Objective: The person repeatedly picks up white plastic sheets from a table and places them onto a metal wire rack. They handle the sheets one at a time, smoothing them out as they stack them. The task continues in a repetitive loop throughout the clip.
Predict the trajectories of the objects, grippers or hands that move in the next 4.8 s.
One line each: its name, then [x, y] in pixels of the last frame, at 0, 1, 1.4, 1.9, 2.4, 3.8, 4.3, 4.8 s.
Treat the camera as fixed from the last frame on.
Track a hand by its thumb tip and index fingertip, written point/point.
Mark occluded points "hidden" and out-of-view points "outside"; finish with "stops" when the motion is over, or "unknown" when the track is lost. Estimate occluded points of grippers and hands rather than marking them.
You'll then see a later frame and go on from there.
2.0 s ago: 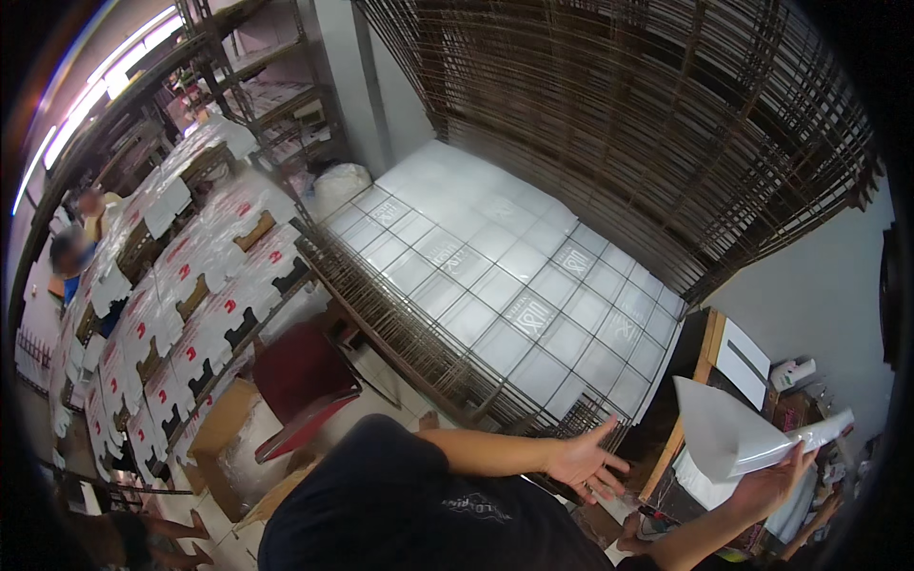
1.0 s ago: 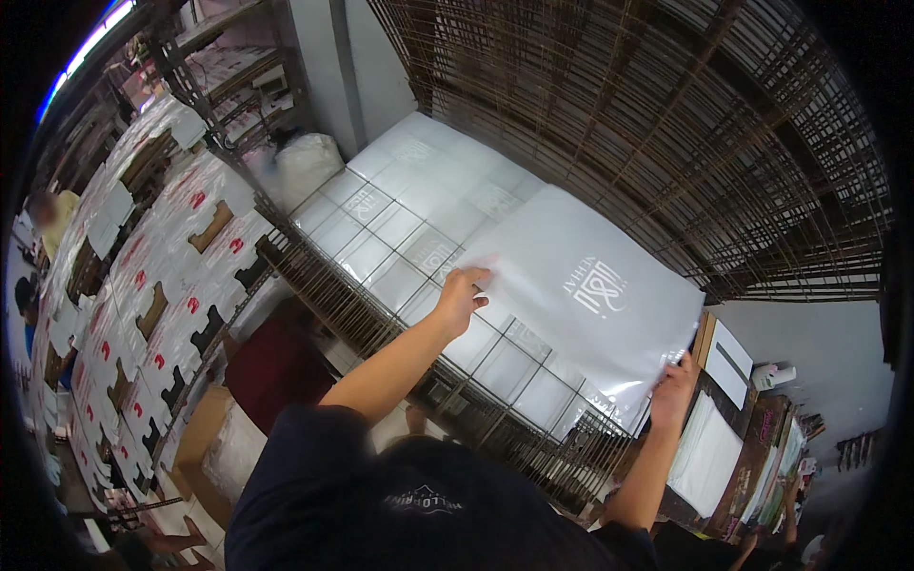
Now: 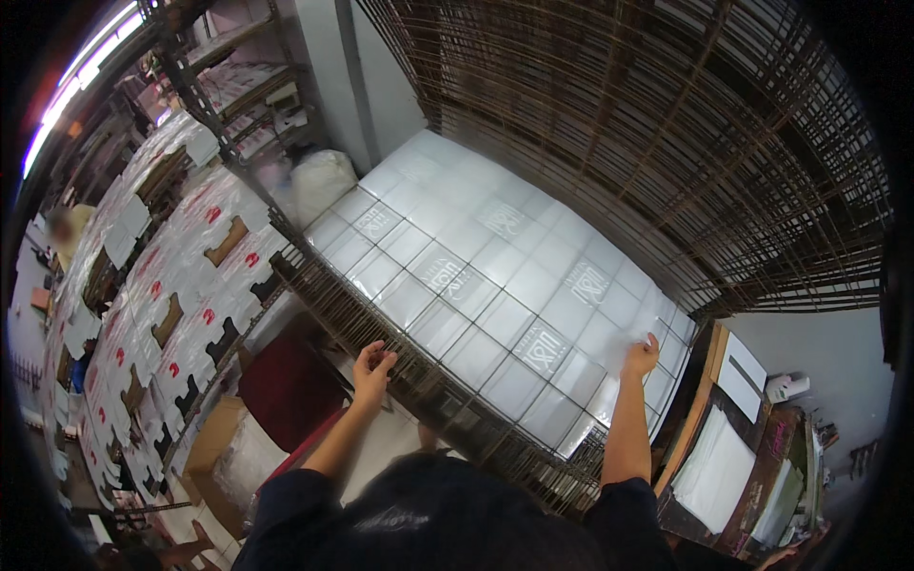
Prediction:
white plastic sheet with logo: hidden hidden hidden hidden hidden [666, 427] [681, 454] [481, 260]
left hand: [393, 356]/[383, 343] [417, 365]/[404, 350] [433, 397]/[417, 380] [363, 464]/[360, 454] [384, 451]/[368, 437] [555, 459]/[585, 475] [551, 385]/[570, 394] [374, 175]/[382, 166]
right hand: [635, 347]/[646, 335] [614, 320]/[622, 305] [643, 366]/[655, 351] [668, 515]/[668, 521] [696, 451]/[702, 460] [771, 495]/[781, 482] [727, 504]/[734, 490] [571, 350]/[582, 297]

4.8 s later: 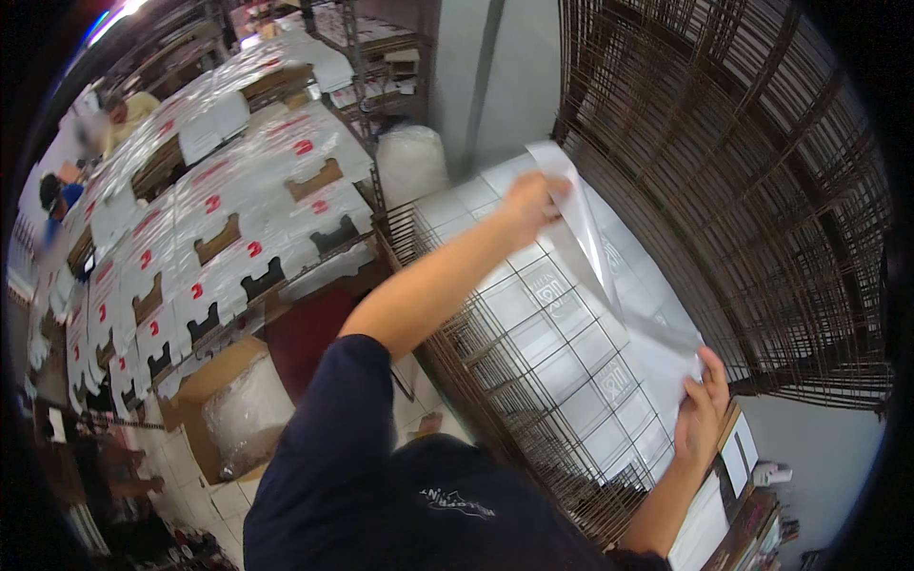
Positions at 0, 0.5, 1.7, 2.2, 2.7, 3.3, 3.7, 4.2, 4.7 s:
white plastic sheet with logo: [621, 293] [485, 206] [483, 220] stops
white plastic sheet with logo: hidden hidden hidden hidden hidden [683, 525] [695, 534] [711, 520] [749, 481]
left hand: [567, 184]/[567, 177] [406, 192]/[389, 180] [409, 201]/[404, 191] [407, 200]/[394, 186] [428, 285]/[416, 261] [554, 409]/[561, 381] [592, 467]/[597, 448] [628, 538]/[636, 519] [605, 462]/[615, 487]
right hand: [688, 386]/[700, 348] [525, 280]/[534, 264] [508, 293]/[513, 286] [507, 292]/[515, 283] [626, 394]/[637, 388] [656, 537]/[647, 537] [679, 555]/[677, 562] [771, 541]/[784, 530] [791, 454]/[806, 429]

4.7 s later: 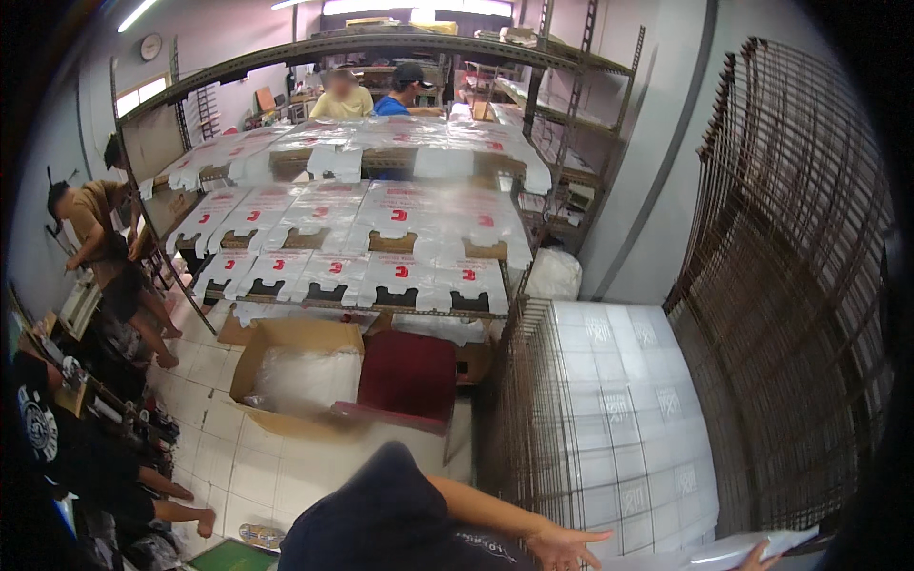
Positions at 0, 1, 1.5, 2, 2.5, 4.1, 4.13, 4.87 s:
white plastic sheet with logo: [728, 551] [671, 404] [624, 409] [615, 421] [615, 417] [620, 409] stops
left hand: [605, 533]/outside [624, 336]/[626, 340] [570, 378]/[562, 358] [564, 381]/[563, 357] [563, 383]/[563, 355] [564, 396]/[569, 384] [565, 399]/[571, 387] [555, 525]/[573, 519]
right hand: [771, 524]/[788, 508] [737, 428]/[743, 413] [628, 488]/[642, 485] [618, 491]/[631, 494] [617, 494]/[630, 495] [629, 557]/[637, 569] [627, 564]/outside outside

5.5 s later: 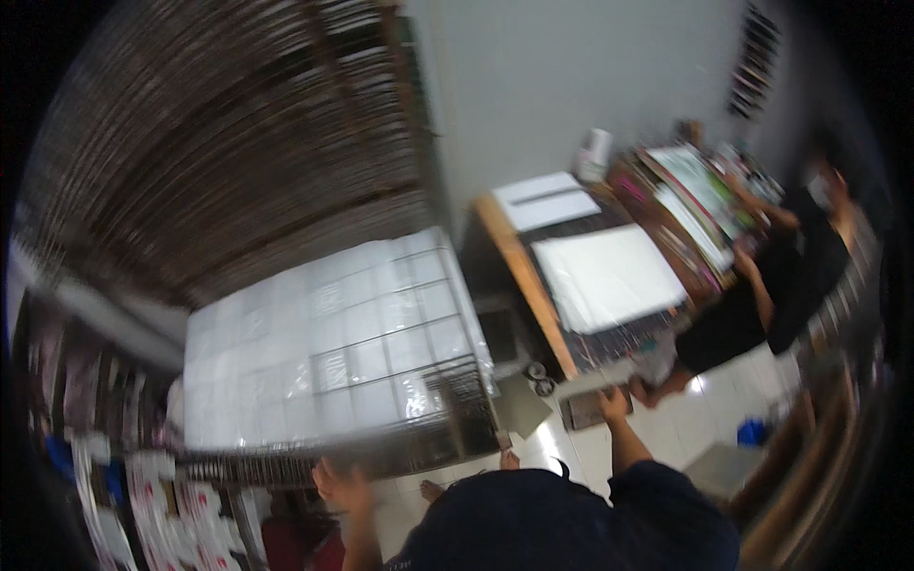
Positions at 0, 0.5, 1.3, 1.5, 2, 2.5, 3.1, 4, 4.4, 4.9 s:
white plastic sheet with logo: hidden hidden [675, 219] [675, 219] [625, 275] [611, 292] [574, 287] [229, 389] [301, 385] [312, 377]
left hand: [356, 464]/[326, 457] [389, 502]/[359, 504] [426, 498]/[427, 496] [420, 497]/[419, 492] [415, 530]/[412, 529] [420, 529]/[411, 530] [357, 453]/[358, 440] [291, 421]/[296, 408] [305, 420]/[297, 413] [298, 427]/[295, 417]
right hand: [601, 393]/[612, 386] [532, 334]/[536, 317] [618, 361]/[635, 356] [624, 366]/[644, 364] [601, 343]/[617, 332] [642, 326]/[642, 324] [608, 192]/[598, 152] [396, 326]/[382, 276] [455, 361]/[454, 343] [450, 363]/[448, 347]

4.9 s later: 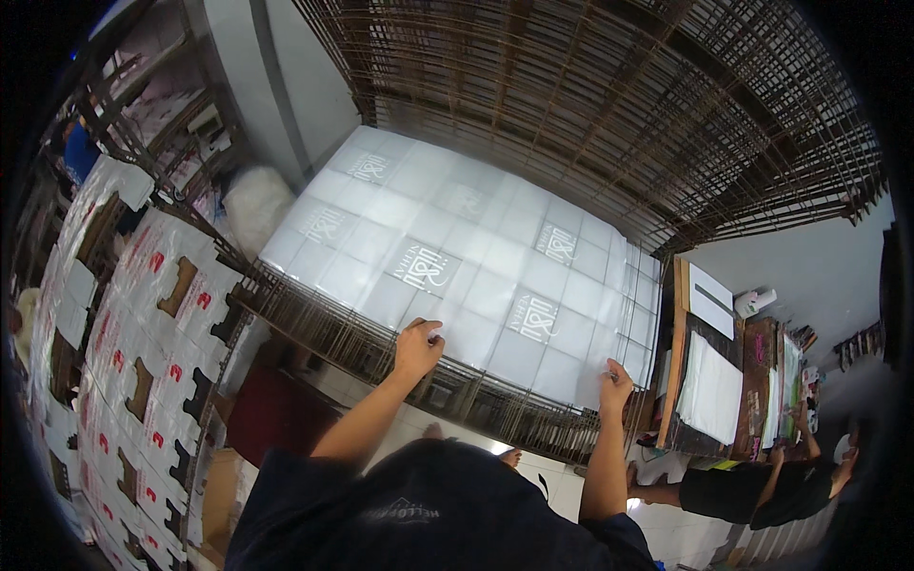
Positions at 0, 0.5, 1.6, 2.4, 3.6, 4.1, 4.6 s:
white plastic sheet with logo: [531, 317] [538, 318] [547, 328] stops
white plastic sheet with logo: hidden hidden [798, 411] [798, 411] [745, 475] [745, 324] [681, 311]
left hand: [437, 339]/[439, 325] [430, 338]/[429, 325] [464, 369]/[467, 340] [587, 422]/[598, 402] [710, 434]/[708, 431] [734, 262]/[732, 253] [589, 319]/[585, 295]
right hand: [604, 375]/[609, 360] [597, 377]/[602, 364] [671, 424]/[677, 419] [709, 471]/[700, 445] [755, 497]/[757, 487] [799, 341]/[795, 340] [680, 377]/[680, 368]

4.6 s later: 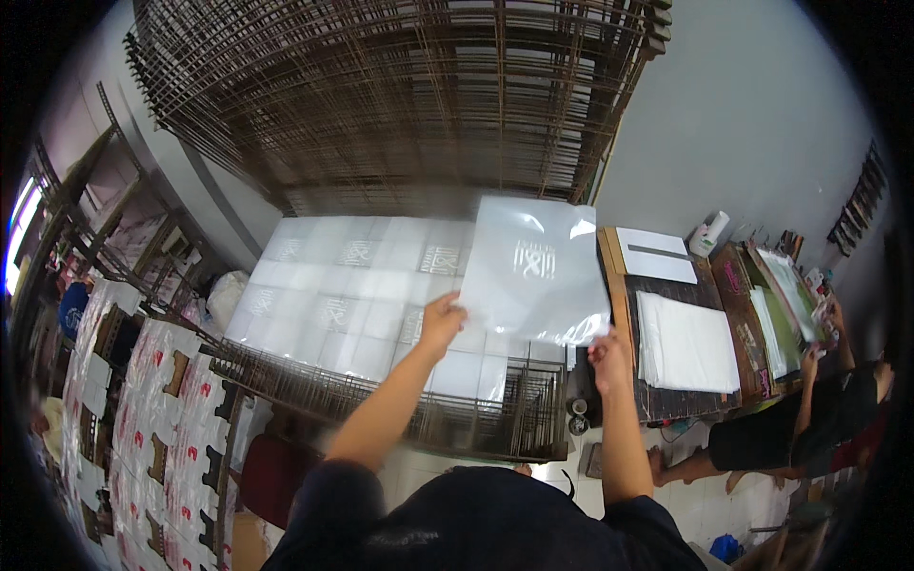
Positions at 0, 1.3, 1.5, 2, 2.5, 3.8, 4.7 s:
white plastic sheet with logo: [534, 268] [519, 291] [518, 291] [505, 280] stops
white plastic sheet with logo: hidden hidden hidden hidden [777, 327] [706, 349] [315, 246]
hinged metal wire rack shelf: [393, 100] [393, 100] [393, 100] [393, 100] [406, 71] [372, 304] [372, 304]
left hand: [463, 312]/[460, 293] [458, 342]/[450, 328] [435, 330]/[421, 315] [440, 143]/[426, 111] [483, 35]/[464, 11] [466, 455]/[450, 449] [384, 439]/[370, 430]
right hand: [599, 337]/[599, 328] [573, 357]/[581, 343] [575, 358]/[583, 346] [611, 363]/[614, 362] [649, 429]/[648, 431] [715, 340]/[722, 342] [354, 243]/[327, 217]

